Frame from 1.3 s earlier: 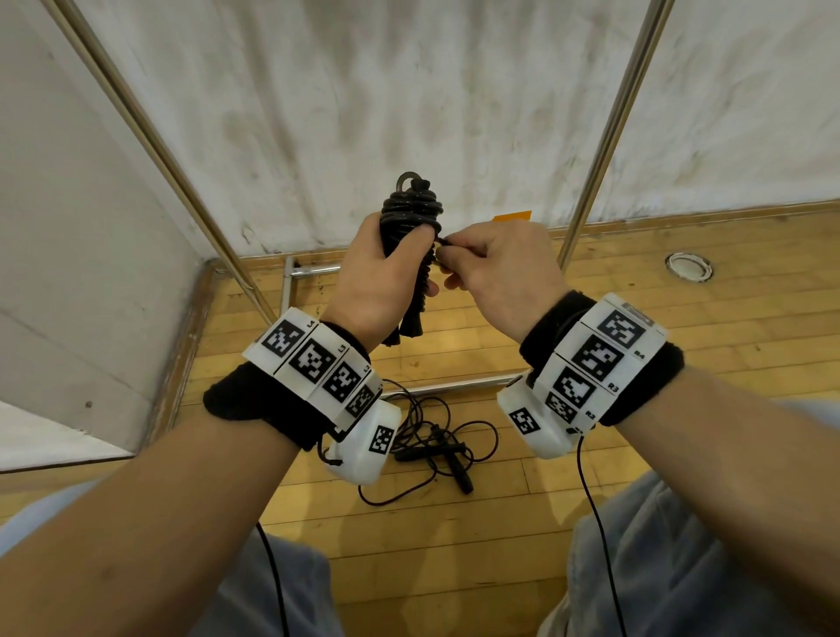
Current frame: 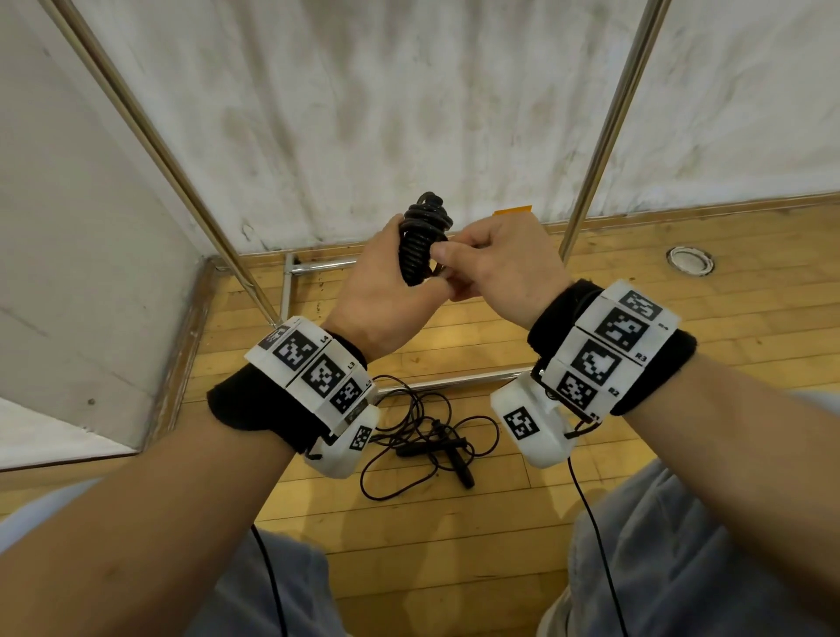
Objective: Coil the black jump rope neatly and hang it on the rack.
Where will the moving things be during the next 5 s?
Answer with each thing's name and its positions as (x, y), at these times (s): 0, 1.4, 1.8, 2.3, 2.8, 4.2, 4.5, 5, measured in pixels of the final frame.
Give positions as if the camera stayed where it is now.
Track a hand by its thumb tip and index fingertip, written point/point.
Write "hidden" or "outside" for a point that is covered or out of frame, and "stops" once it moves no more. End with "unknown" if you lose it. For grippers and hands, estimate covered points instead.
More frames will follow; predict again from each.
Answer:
black jump rope: (423, 232) (419, 220) (419, 218) (430, 220) (428, 221) (420, 222) (432, 211) (416, 200)
left hand: (458, 270)/(446, 230) (434, 230)/(437, 199) (423, 231)/(428, 200) (405, 189)/(433, 217) (410, 191)/(433, 214) (413, 191)/(445, 204) (412, 176)/(439, 206) (419, 199)/(436, 183)
right hand: (434, 245)/(437, 267) (442, 234)/(438, 222) (429, 248)/(436, 229) (420, 250)/(436, 228) (417, 242)/(434, 221) (431, 215)/(439, 198) (438, 212)/(448, 207) (436, 206)/(432, 222)

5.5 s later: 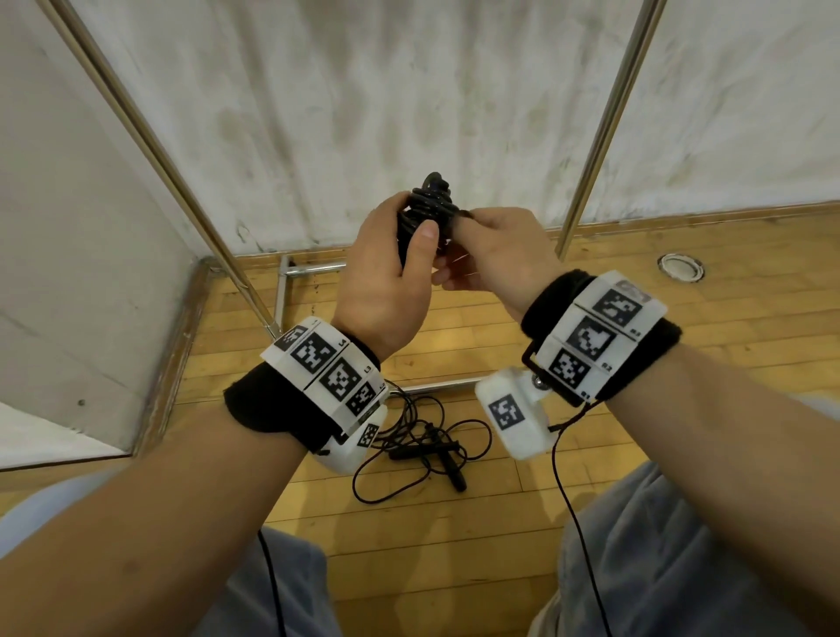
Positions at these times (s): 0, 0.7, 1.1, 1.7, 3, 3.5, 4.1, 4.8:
black jump rope: (425, 214) (397, 207) (395, 229) (397, 231) (390, 252) (424, 268) outside outside
left hand: (426, 216)/(418, 186) (419, 202)/(414, 219) (420, 222)/(417, 222) (431, 220)/(423, 211) (423, 248)/(414, 215) (419, 221)/(433, 216) outside unknown
right hand: (444, 224)/(433, 241) (463, 210)/(449, 243) (450, 214)/(435, 226) (471, 207)/(459, 231) (444, 211)/(434, 220) (443, 179)/(429, 188) outside unknown

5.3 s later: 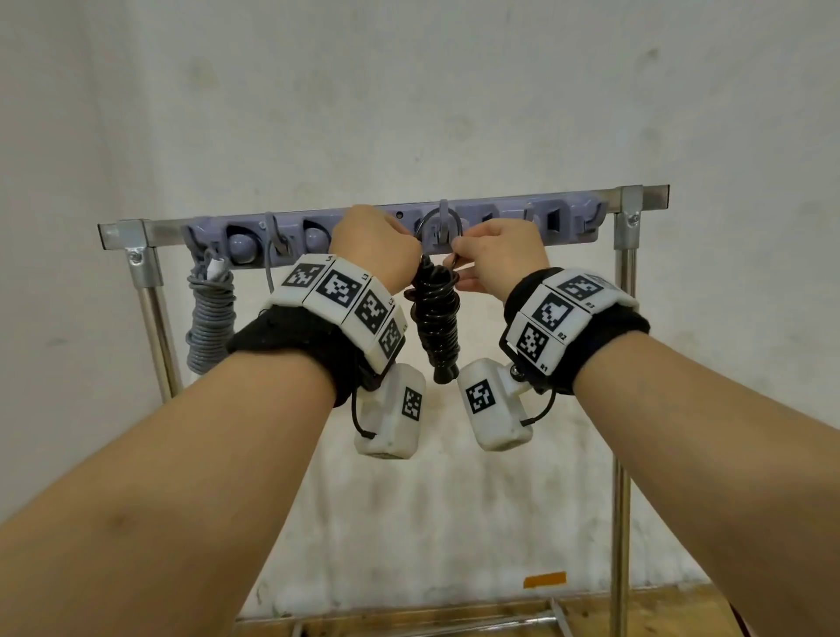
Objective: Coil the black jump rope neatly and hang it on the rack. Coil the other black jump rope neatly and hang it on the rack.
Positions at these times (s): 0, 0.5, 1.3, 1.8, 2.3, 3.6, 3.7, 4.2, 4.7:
black jump rope: (436, 313) (440, 333) hidden hidden hidden hidden hidden hidden hidden
left hand: (403, 248)/(412, 252) (407, 252)/(416, 268) outside outside outside outside outside outside outside
right hand: (456, 241)/(455, 239) (456, 267)/(450, 261) outside outside outside outside outside outside outside

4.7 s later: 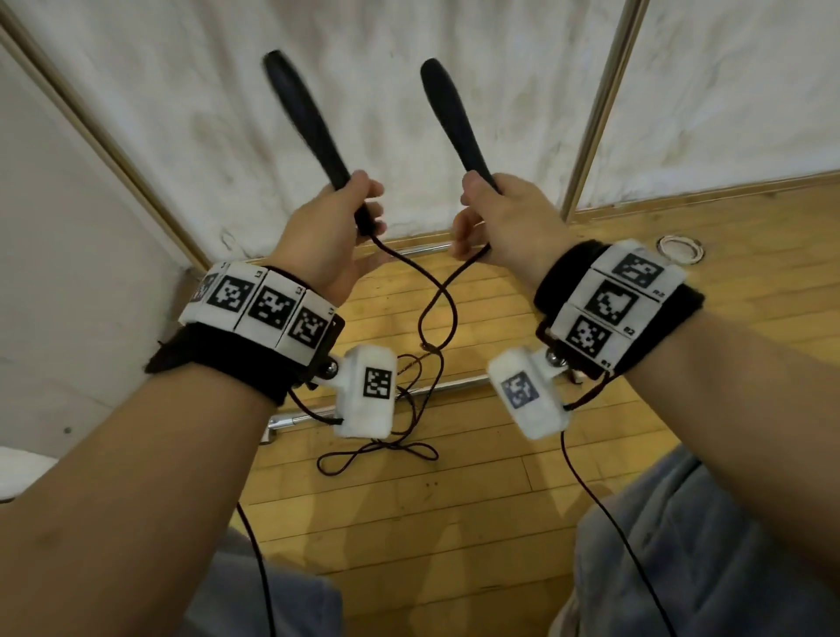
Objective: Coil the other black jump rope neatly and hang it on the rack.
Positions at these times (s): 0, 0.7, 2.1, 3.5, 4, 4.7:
black jump rope: (413, 223) (388, 196) (376, 167) (265, 170) (278, 204) (402, 300)
left hand: (366, 178)/(381, 190) (368, 167)/(305, 150) (384, 203)/(383, 200) (307, 182)/(315, 189) (303, 240)/(288, 224) (396, 330)/(393, 310)
right hand: (463, 173)/(457, 198) (416, 186)/(414, 232) (449, 173)/(423, 192) (348, 287)/(358, 333) (402, 267)/(431, 292) (383, 260)/(405, 270)

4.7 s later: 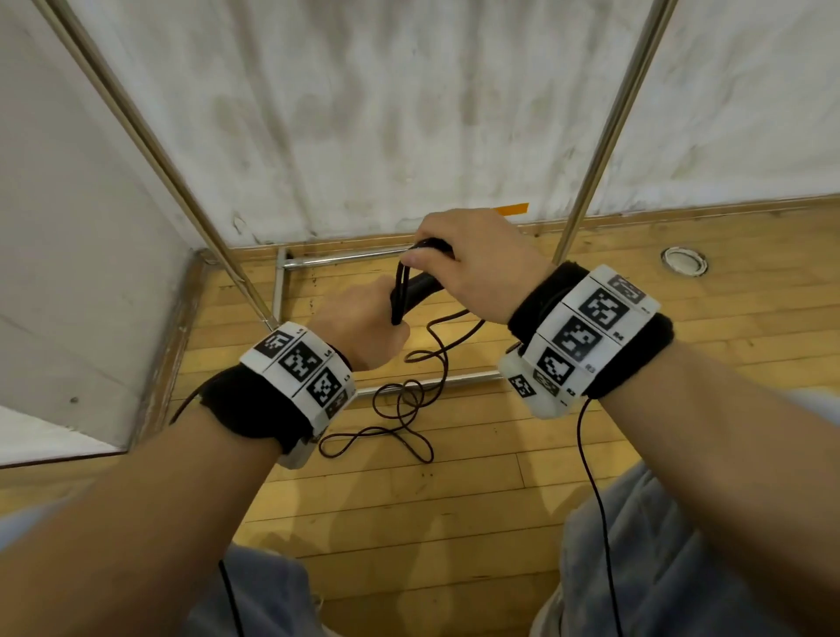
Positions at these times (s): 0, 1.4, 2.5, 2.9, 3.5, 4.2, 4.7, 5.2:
black jump rope: (415, 289) (404, 210) (429, 260) (416, 253) (405, 292) (459, 283) (440, 226) (429, 201)
left hand: (406, 319)/(404, 299) (404, 267)/(392, 234) (406, 297)/(401, 270) (399, 282)/(380, 254) (381, 304)/(369, 287) (428, 314)/(431, 279) (437, 274)/(427, 247) (433, 244)/(412, 231)
right hand: (401, 248)/(420, 259) (412, 247)/(442, 300) (406, 314)/(426, 332) (405, 304)/(417, 330) (426, 279)/(445, 305) (450, 231)/(495, 265) (424, 253)/(449, 303) (420, 271)/(427, 301)

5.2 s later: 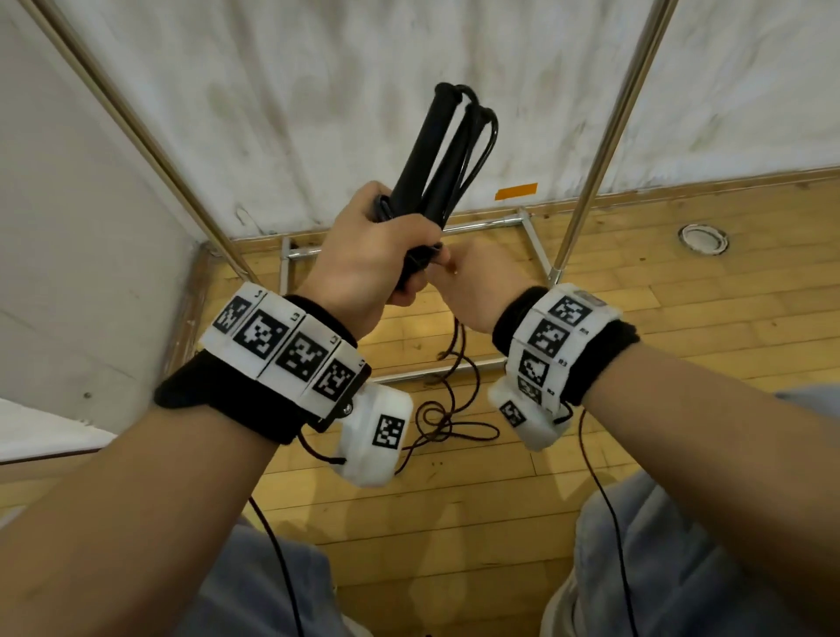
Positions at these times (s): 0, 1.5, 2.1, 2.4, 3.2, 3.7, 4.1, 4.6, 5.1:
black jump rope: (428, 184) (458, 297) (448, 226) (416, 197) (399, 161) (362, 146) (387, 189) (400, 261) (469, 291)
left hand: (433, 230)/(409, 217) (435, 324)/(428, 299) (439, 266)/(406, 241) (419, 230)/(408, 210) (408, 195)/(398, 182) (364, 175)/(358, 174) (386, 211)/(371, 199) (409, 283)/(403, 248) (444, 303)/(433, 304)
right hand: (422, 259)/(430, 290) (426, 240)/(473, 255) (434, 245)/(454, 276) (423, 228)/(425, 269) (411, 253)/(416, 282) (404, 220)/(426, 268) (394, 237)/(437, 275) (401, 226)/(401, 271) (453, 186)/(473, 234)

